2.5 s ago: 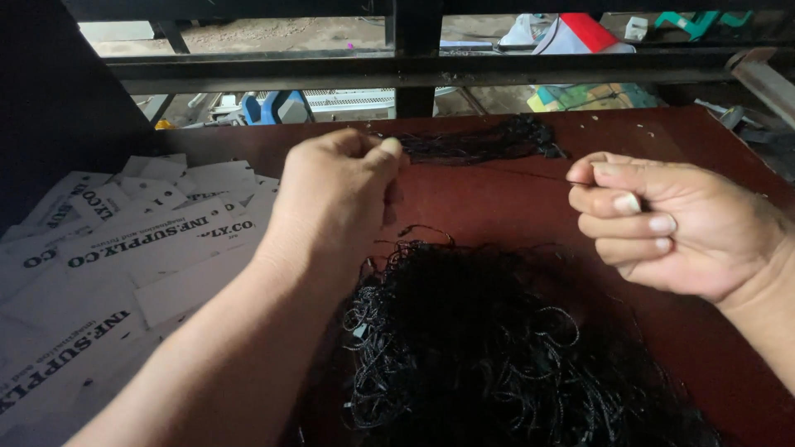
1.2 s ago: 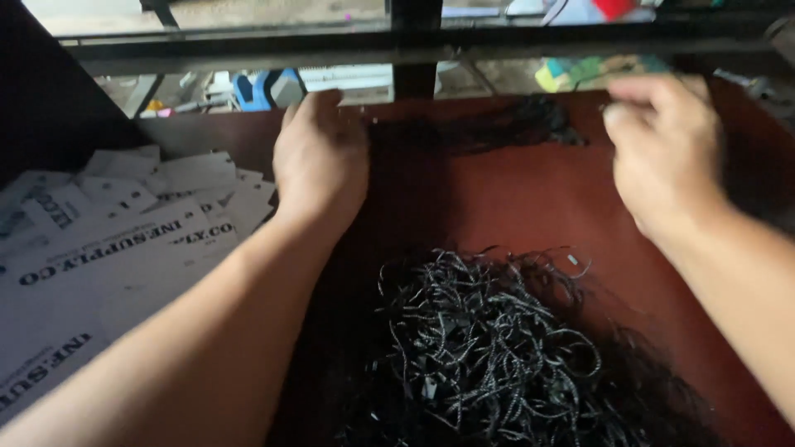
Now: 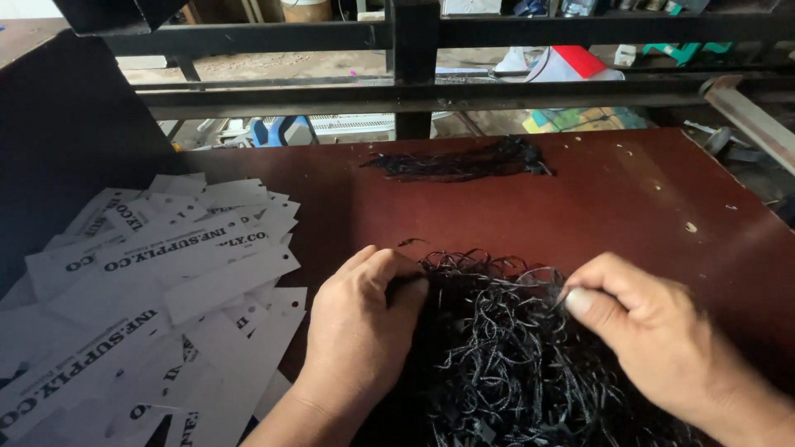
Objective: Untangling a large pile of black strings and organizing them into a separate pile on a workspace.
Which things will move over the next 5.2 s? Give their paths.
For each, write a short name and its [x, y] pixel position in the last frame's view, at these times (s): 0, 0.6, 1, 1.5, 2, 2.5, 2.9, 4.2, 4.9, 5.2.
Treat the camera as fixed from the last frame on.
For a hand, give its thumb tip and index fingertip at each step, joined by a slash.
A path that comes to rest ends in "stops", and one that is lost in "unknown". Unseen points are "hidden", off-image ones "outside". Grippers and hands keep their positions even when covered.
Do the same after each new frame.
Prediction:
tangled pile of black strings: [509, 360] [524, 359] [524, 352] [518, 349] stops
single black string: hidden [573, 272] [592, 275] [527, 247] [528, 260] [532, 230] [563, 203] [469, 235] [468, 185] [470, 168]
left hand: [419, 285]/[422, 285] [467, 302]/[453, 290] [461, 292]/[448, 282] [544, 255]/[533, 220] [522, 257]/[511, 272] [533, 213]/[536, 214] [534, 238]/[550, 248] [375, 231]/[367, 237] [374, 192]/[378, 191] [393, 164]/[381, 170]
right hand: [574, 301]/[573, 303] [581, 275]/[571, 265] [615, 231]/[582, 239] [524, 266]/[514, 231] [541, 253]/[532, 238] [510, 236]/[509, 259] [597, 145]/[593, 151] [564, 232]/[556, 230] [562, 188]/[555, 195] [555, 167]/[549, 166]

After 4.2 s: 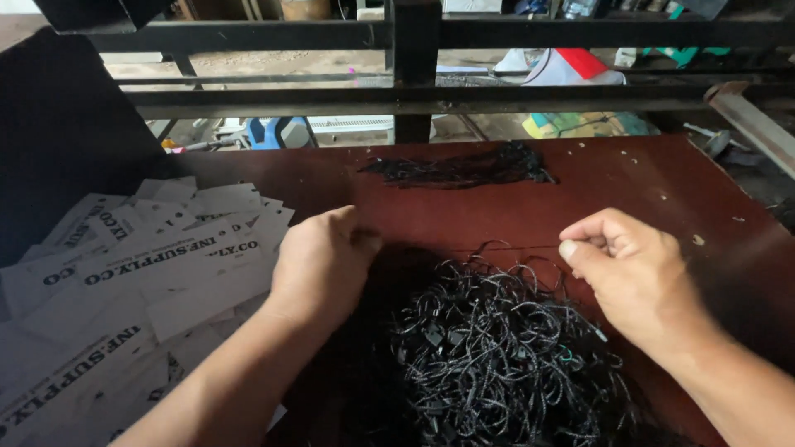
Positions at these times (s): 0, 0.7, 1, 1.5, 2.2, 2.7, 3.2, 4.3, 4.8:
single black string: [472, 248] [471, 196] [473, 176] [461, 167] hidden hidden hidden hidden hidden
single black string: hidden hidden hidden hidden hidden hidden hidden [538, 218] [564, 222]
left hand: [374, 243]/[365, 249] [373, 202]/[377, 200] [393, 172]/[381, 177] [387, 163]/[393, 167] [463, 292]/[447, 279] [434, 279]/[422, 278] [442, 243]/[449, 246] [569, 258]/[551, 200] [474, 266]/[476, 185]
right hand: [571, 247]/[562, 244] [569, 200]/[561, 207] [561, 177]/[555, 176] [537, 160]/[530, 154] [546, 303]/[529, 283] [551, 285]/[544, 281] [529, 241]/[517, 223] [530, 228]/[540, 235] [613, 191]/[602, 169]

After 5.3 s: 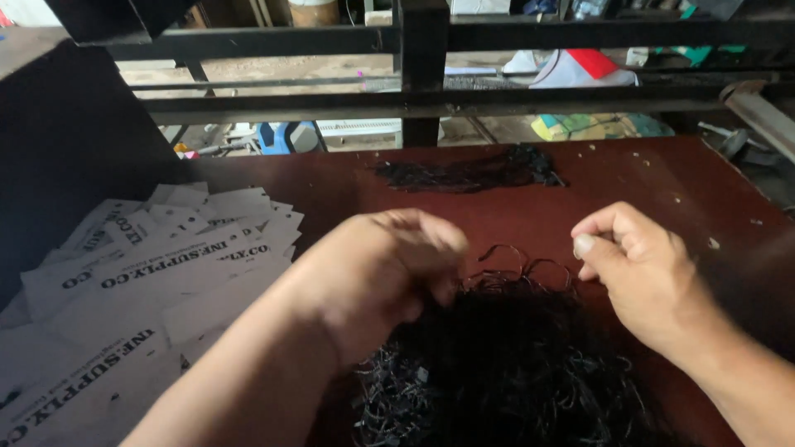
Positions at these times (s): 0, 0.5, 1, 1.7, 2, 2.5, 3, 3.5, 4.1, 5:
tangled pile of black strings: [503, 370] [503, 370] [503, 370] [503, 370] [503, 370] [516, 368] [520, 358] [529, 367] [542, 381] [542, 381]
single black string: [522, 255] [498, 226] [478, 198] [469, 177] hidden hidden hidden hidden hidden hidden
single black string: hidden hidden hidden hidden hidden hidden hidden hidden [515, 282] [556, 210]
left hand: [463, 258]/[459, 272] [385, 217]/[401, 220] [387, 202]/[392, 205] [389, 179]/[394, 186] [377, 185]/[369, 171] [468, 299]/[439, 300] [471, 291]/[442, 300] [475, 263]/[451, 290] [530, 285]/[507, 334] [581, 292]/[566, 233]
right hand: [586, 244]/[577, 243] [613, 238]/[609, 241] [572, 202]/[569, 205] [550, 170]/[538, 168] [589, 179]/[578, 170] [555, 310]/[556, 314] [574, 317]/[553, 307] [566, 293]/[545, 272] [520, 308]/[527, 303] [581, 197]/[595, 213]

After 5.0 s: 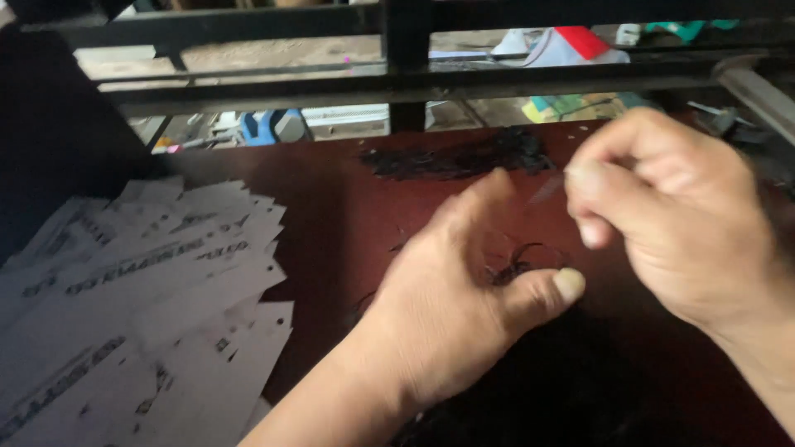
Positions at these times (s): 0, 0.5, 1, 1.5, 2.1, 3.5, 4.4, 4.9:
tangled pile of black strings: [540, 379] [540, 379] [540, 379] [540, 379] [540, 379] [513, 401] [516, 400] [493, 412]
single black string: [544, 192] [537, 218] [480, 199] [465, 180] [454, 156] hidden hidden hidden
left hand: [572, 281]/[555, 217] [526, 224]/[458, 134] [391, 187]/[405, 189] [442, 133]/[433, 164] [378, 162]/[381, 165] [454, 331]/[441, 319] [446, 288]/[415, 302] [458, 262]/[446, 275]
right hand: [570, 178]/[585, 195] [552, 210]/[554, 214] [568, 181]/[561, 182] [484, 210]/[493, 229] [537, 148]/[528, 140] [570, 286]/[551, 280] [525, 250]/[507, 230] [470, 296]/[470, 287]

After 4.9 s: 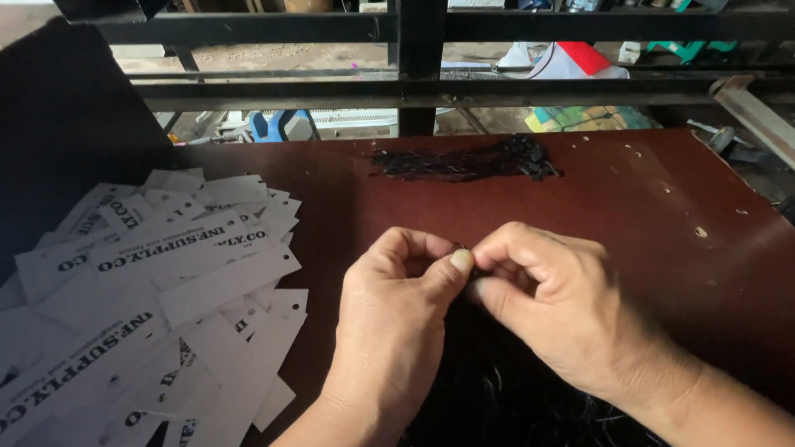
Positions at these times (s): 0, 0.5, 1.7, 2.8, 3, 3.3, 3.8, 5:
tangled pile of black strings: [503, 379] [518, 376] [537, 370] stops
single black string: [472, 267] [476, 266] [503, 258] [504, 248] [504, 245] [501, 257] [494, 265] [531, 257]
left hand: [469, 253]/[457, 265] [478, 287]/[481, 295] [500, 284]/[497, 302] [495, 251]/[494, 277] [493, 248]/[491, 276] [500, 267]/[503, 283] [495, 280]/[498, 305] [530, 271]/[534, 288]
right hand: [478, 286]/[478, 277] [488, 272]/[474, 267] [515, 245]/[518, 252] [518, 247]/[514, 273] [545, 231]/[535, 200] [501, 267]/[506, 263] [503, 292]/[504, 278] [548, 247]/[544, 241]

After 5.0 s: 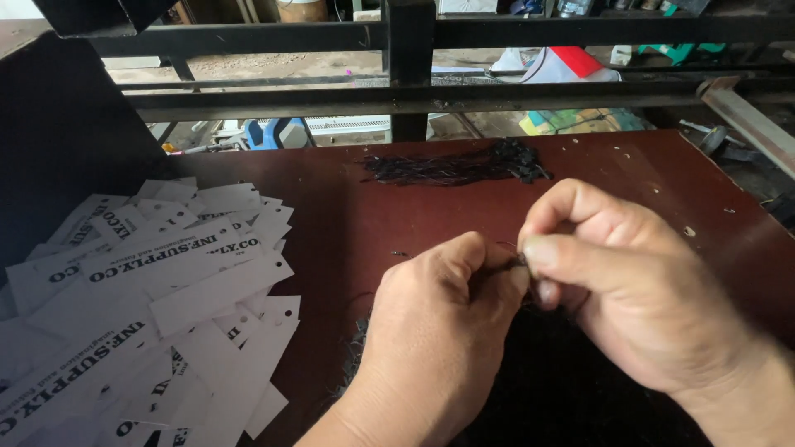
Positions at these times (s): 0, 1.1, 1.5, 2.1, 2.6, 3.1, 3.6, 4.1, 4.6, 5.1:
tangled pile of black strings: [534, 375] [534, 375] [534, 375] [534, 375] [534, 375] [534, 375] [498, 359] [505, 380] [505, 377] [524, 369]
single black string: [519, 261] [520, 222] [491, 236] [470, 180] [463, 169] hidden hidden hidden hidden hidden
left hand: [518, 275]/[522, 292] [449, 240]/[459, 243] [416, 237]/[405, 248] [383, 184]/[386, 194] [380, 161]/[382, 171] [346, 188]/[341, 160] [434, 296]/[421, 307] [431, 303]/[402, 307] [414, 285]/[428, 276] [431, 270]/[417, 250]
right hand: [535, 250]/[531, 245] [610, 199]/[597, 212] [584, 244]/[578, 235] [551, 179]/[558, 185] [545, 161]/[541, 162] [566, 178]/[564, 170] [533, 299]/[541, 307] [532, 307]/[536, 305] [559, 294]/[530, 277] [577, 278]/[558, 267]

